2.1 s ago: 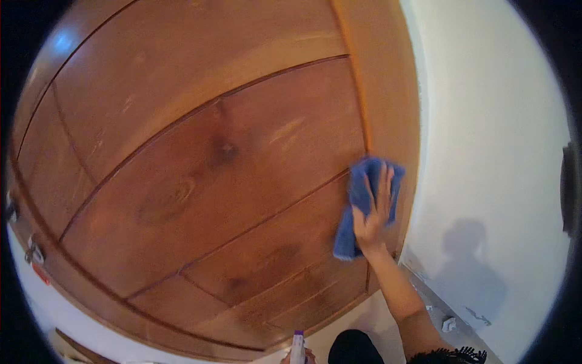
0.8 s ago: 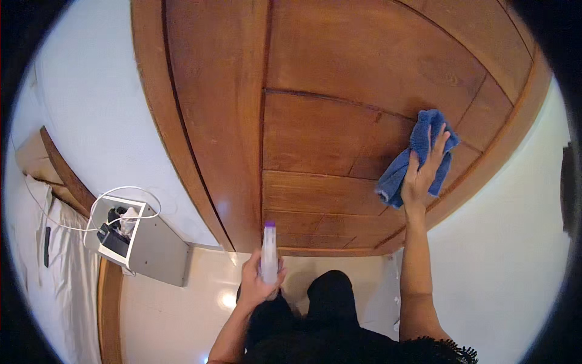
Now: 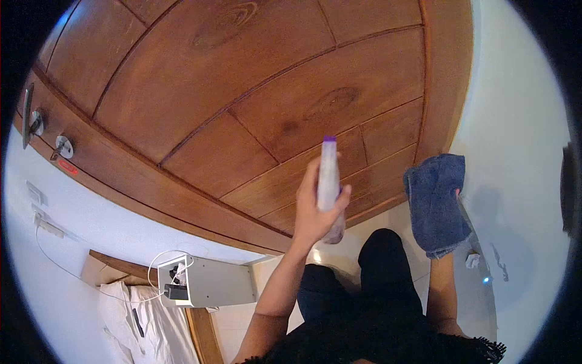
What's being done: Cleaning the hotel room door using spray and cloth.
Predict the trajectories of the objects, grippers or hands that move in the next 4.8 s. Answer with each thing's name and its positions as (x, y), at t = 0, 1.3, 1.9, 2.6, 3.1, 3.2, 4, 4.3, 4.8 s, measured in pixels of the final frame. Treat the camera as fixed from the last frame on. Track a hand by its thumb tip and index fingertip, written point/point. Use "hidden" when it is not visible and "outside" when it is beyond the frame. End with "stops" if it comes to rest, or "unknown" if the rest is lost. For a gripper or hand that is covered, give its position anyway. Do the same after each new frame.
blue cleaning cloth: (436, 204) (291, 113) (253, 136) (236, 173) (409, 91) (412, 94) (324, 4) (218, 154) (397, 7)
spray bottle with purple nozzle: (329, 194) (262, 289) (289, 298) (295, 289) (288, 289) (287, 290) (294, 278) (297, 270) (288, 278)
left hand: (346, 188)/(330, 159) (270, 280)/(255, 268) (295, 288)/(281, 280) (307, 290)/(297, 289) (301, 290)/(291, 284) (301, 291)/(290, 285) (310, 278)/(303, 274) (309, 270)/(304, 267) (306, 282)/(297, 276)
right hand: (457, 192)/(435, 181) (276, 141)/(253, 123) (250, 162)/(220, 153) (231, 183)/(202, 184) (391, 83)/(406, 56) (392, 83)/(412, 58) (290, 11)/outside (207, 173)/(185, 177) outside

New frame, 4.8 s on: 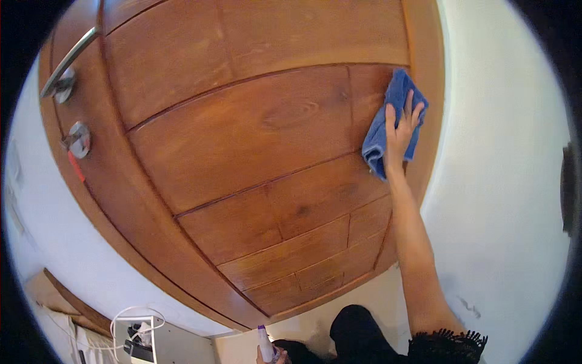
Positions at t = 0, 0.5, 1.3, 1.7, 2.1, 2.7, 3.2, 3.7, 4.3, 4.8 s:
blue cleaning cloth: (394, 124) (176, 218) (208, 294) (224, 296) (199, 56) (382, 31) (287, 59) (232, 188) (304, 141) (367, 158)
spray bottle with purple nozzle: (267, 349) (271, 350) (268, 357) (252, 363) (260, 340) (255, 331) (261, 333) (264, 342) (265, 348) (275, 346)
left hand: (286, 353)/(276, 348) (287, 349)/(273, 347) (282, 357)/(267, 356) (267, 360)/(255, 360) (279, 347)/(269, 344) (277, 340)/(270, 336) (278, 338)/(270, 333) (279, 343)/(267, 334) (283, 352)/(271, 344) (291, 349)/(279, 343)
right hand: (386, 101)/(397, 89) (172, 245)/(152, 242) (195, 301)/(186, 295) (215, 305)/(201, 303) (180, 67)/(154, 41) (362, 5)/outside (281, 69)/(259, 41) (229, 194)/(193, 184) (288, 161)/(278, 129) (343, 164)/(344, 135)

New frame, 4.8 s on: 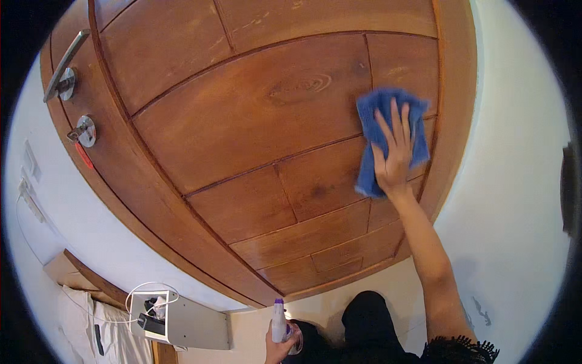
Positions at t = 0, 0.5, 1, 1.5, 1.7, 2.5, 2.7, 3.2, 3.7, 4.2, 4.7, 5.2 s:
blue cleaning cloth: (392, 139) (299, 251) (454, 48) (437, 180) (413, 229) (380, 235) (374, 261) (348, 270) (372, 236) (333, 252) (309, 279) (209, 214)
spray bottle with purple nozzle: (284, 328) (285, 330) (283, 316) (294, 320) (294, 317) (303, 324) (299, 327) (290, 329) (279, 330) (278, 336) (279, 341) (282, 338)
left hand: (299, 332)/(289, 325) (299, 335)/(288, 325) (308, 318)/(299, 308) (308, 325)/(301, 314) (309, 325)/(301, 314) (320, 329)/(313, 317) (316, 334)/(308, 322) (307, 337)/(299, 325) (296, 337)/(288, 327) (295, 341)/(287, 334) (295, 345)/(281, 338) (299, 340)/(286, 334)
right hand: (367, 144)/(367, 112) (296, 257)/(273, 255) (443, 23)/(455, 8) (432, 175)/(444, 162) (415, 223)/(425, 218) (370, 233)/(390, 226) (386, 251)/(382, 255) (360, 264)/(353, 263) (369, 234)/(382, 235) (326, 264)/(310, 257) (306, 284)/(289, 284) (207, 229)/(179, 225)

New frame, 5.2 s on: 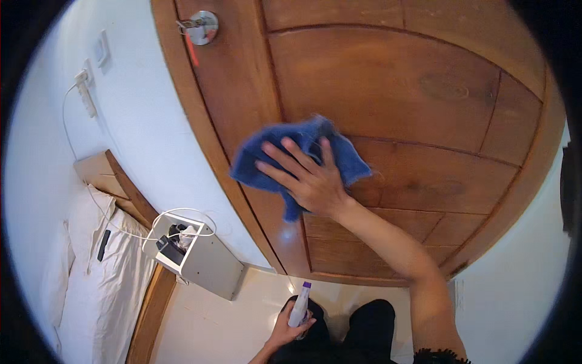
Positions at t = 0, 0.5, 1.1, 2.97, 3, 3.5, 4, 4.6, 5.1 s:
blue cleaning cloth: (298, 164) (293, 254) (396, 89) (487, 195) (485, 196) (375, 196) (454, 198) (359, 238) (377, 248)
spray bottle with purple nozzle: (299, 312) (277, 315) (304, 306) (314, 313) (315, 313) (311, 320) (309, 327) (291, 324) (302, 322)
left hand: (314, 320)/(304, 310) (291, 319)/(280, 310) (317, 315)/(308, 305) (324, 322)/(320, 311) (325, 323)/(320, 310) (324, 332)/(318, 318) (321, 339)/(315, 323) (306, 334)/(297, 320) (315, 333)/(309, 319)
right hand: (288, 178)/(263, 162) (279, 258)/(268, 248) (389, 94)/(378, 55) (474, 178)/(495, 157) (471, 179)/(494, 160) (369, 204)/(354, 187) (429, 196)/(449, 175) (357, 243)/(340, 234) (373, 248)/(359, 238)

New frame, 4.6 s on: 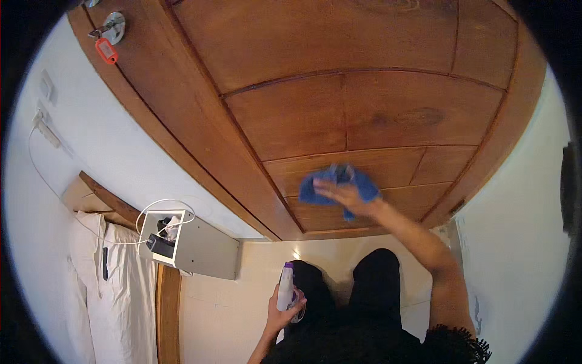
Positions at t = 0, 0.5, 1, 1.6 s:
blue cleaning cloth: (338, 188) (362, 196) (390, 198) (348, 261)
spray bottle with purple nozzle: (289, 293) (299, 289) (309, 282) (307, 270)
left hand: (306, 301)/(294, 288) (316, 298)/(306, 284) (324, 295)/(318, 281) (317, 285)/(313, 259)
right hand: (338, 194)/(317, 188) (358, 197)/(339, 188) (373, 203)/(378, 184) (337, 251)/(326, 240)

